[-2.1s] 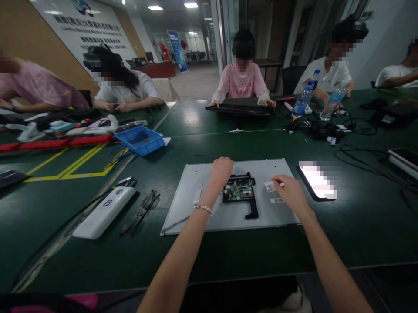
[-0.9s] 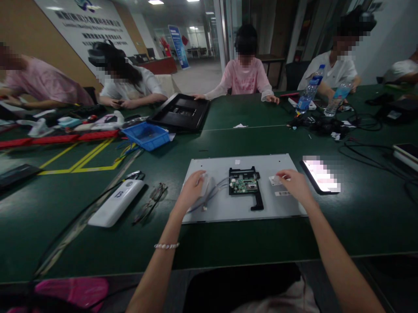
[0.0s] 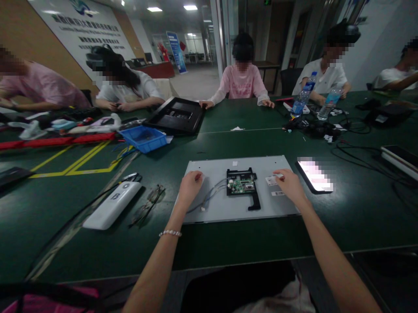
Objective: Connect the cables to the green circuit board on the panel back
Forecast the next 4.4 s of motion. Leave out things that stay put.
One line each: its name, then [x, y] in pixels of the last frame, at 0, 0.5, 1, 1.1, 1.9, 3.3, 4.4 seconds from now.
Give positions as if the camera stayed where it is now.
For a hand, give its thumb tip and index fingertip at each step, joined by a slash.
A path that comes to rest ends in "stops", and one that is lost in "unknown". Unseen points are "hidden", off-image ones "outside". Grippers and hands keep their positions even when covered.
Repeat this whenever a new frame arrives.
small white tape square: [234, 163] [234, 163] [234, 163] [234, 163] [263, 167] hidden [244, 168]
left hand: [200, 178]/[204, 177] [231, 172]/[233, 164] [232, 177]/[229, 165] [232, 177]/[228, 165] [231, 177]/[226, 164] [234, 176]/[229, 166] [249, 191]/[252, 183]
right hand: [278, 178]/[274, 173] [274, 177]/[269, 172] [237, 164]/[235, 160] [235, 165]/[233, 162] [269, 170]/[264, 170] [246, 171]/[243, 172] [274, 180]/[271, 174]

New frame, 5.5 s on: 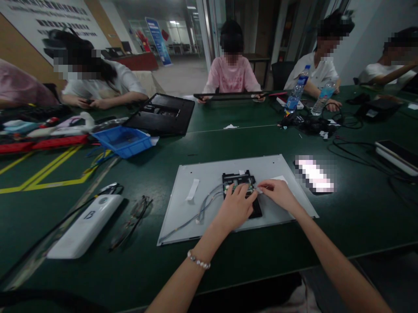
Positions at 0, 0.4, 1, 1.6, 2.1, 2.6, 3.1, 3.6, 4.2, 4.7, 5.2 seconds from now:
long white tape strip: [193, 190] [193, 190] [193, 190] [194, 184] [193, 187] [207, 205] [205, 207] [208, 209] [209, 210] [207, 208] [188, 186]
left hand: [251, 204]/[258, 193] [251, 204]/[258, 193] [240, 194]/[248, 181] [193, 189]/[201, 178] [185, 182]/[186, 179] [200, 193]/[202, 193] [197, 202]/[199, 195] [206, 214]/[208, 204] [219, 218]/[211, 203] [211, 221]/[214, 206] [189, 203]/[196, 195]
right hand: [262, 189]/[257, 188] [262, 192]/[258, 191] [263, 194]/[258, 193] [266, 192]/[261, 192] [270, 188]/[265, 188] [243, 210]/[234, 194] [216, 238]/[206, 218] [210, 265]/[206, 228] [266, 223]/[256, 209] [264, 201]/[258, 194] [268, 194]/[264, 189]

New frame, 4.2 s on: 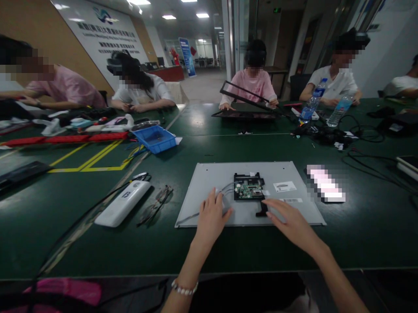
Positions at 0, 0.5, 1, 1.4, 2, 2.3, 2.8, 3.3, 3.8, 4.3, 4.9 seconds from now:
long white tape strip: [221, 201] [219, 198] [205, 178] [205, 182] [205, 188] stops
small white tape square: [253, 174] [253, 174] [253, 174] [253, 174] [254, 171] [259, 171] [266, 171] stops
short white tape strip: [266, 192] [265, 192] [267, 188] [273, 186] [278, 185] stops
left hand: [229, 208]/[223, 195] [222, 210]/[225, 198] [205, 191]/[211, 186] [220, 187]/[222, 181] [251, 173]/[251, 176] [259, 164]/[260, 165] [258, 177]/[258, 164] [243, 198]/[241, 169] [242, 197]/[238, 168] stops
right hand: [270, 216]/[263, 203] [271, 199]/[266, 192] [275, 193]/[272, 188] [281, 191]/[275, 188] [286, 192]/[280, 188] [286, 190]/[280, 188] [285, 191]/[279, 186] [281, 190]/[276, 182] [277, 181]/[275, 173] [269, 173]/[269, 176] [266, 173]/[265, 174]

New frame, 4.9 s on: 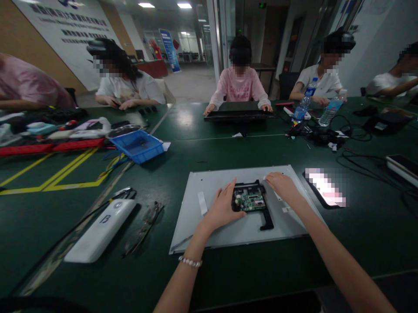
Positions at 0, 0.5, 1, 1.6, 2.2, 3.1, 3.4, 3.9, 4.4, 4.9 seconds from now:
small white tape square: [265, 177] [252, 174] [240, 182] hidden hidden [241, 181] stops
short white tape strip: [281, 193] [281, 193] [281, 193] [281, 193] [281, 193] [283, 191] [277, 194] [269, 198] stops
right hand: [268, 181]/[266, 182] [255, 177]/[253, 177] [243, 184]/[241, 185] [245, 182]/[241, 182] [245, 184]/[239, 183] [288, 192]/[285, 191] [283, 194]/[281, 192] [274, 197]/[273, 197] [272, 200]/[270, 200] [273, 201]/[269, 202]

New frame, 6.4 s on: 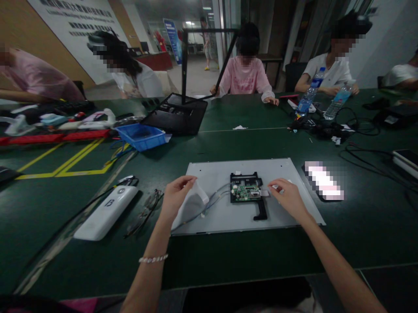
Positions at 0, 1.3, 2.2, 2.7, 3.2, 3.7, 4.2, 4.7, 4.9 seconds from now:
long white tape strip: [201, 192] [211, 202] [214, 205] [212, 202] [210, 197] [202, 187] [201, 190] stops
small white tape square: [237, 173] [237, 173] [237, 173] [237, 173] [237, 173] [237, 173] [237, 173] [254, 165] [261, 161]
short white tape strip: [265, 193] [265, 193] [265, 193] [265, 193] [264, 192] [268, 191] [285, 183] [284, 181] [287, 180]
left hand: [195, 182]/[196, 180] [213, 200]/[215, 198] [212, 204]/[214, 196] [214, 206]/[214, 189] [216, 214]/[221, 209] [204, 199]/[208, 197] [235, 183]/[235, 179] [239, 172]/[239, 176] [258, 166]/[260, 167]
right hand: [272, 188]/[268, 188] [217, 224]/[211, 216] [210, 260]/[213, 225] [266, 202]/[259, 195] [267, 195]/[264, 191] [267, 196]/[265, 193] [286, 185]/[285, 181] [285, 183]/[281, 179] [288, 180]/[283, 176]

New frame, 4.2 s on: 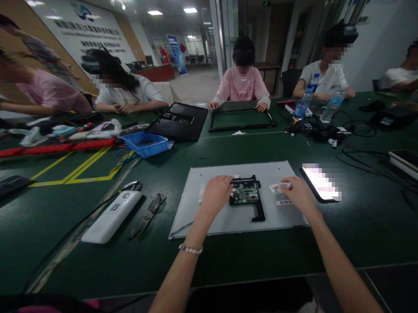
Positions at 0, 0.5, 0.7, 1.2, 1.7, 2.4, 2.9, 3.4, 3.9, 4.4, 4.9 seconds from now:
small white tape square: [236, 177] [252, 168] [259, 165] [265, 174] [265, 174] [264, 175] [264, 175] [263, 174] [253, 173] hidden hidden
left hand: [233, 186]/[234, 182] [237, 175]/[238, 179] [256, 169]/[258, 170] [256, 180]/[258, 170] [240, 204]/[235, 174] stops
right hand: [283, 187]/[282, 183] [282, 185]/[278, 182] [285, 182]/[280, 179] [285, 184]/[280, 178] [281, 187]/[277, 183] [266, 178]/[266, 176] [268, 178]/[266, 177] [267, 178]/[266, 178] [254, 174]/[251, 174] [239, 178]/[236, 180] [239, 178]/[237, 180]

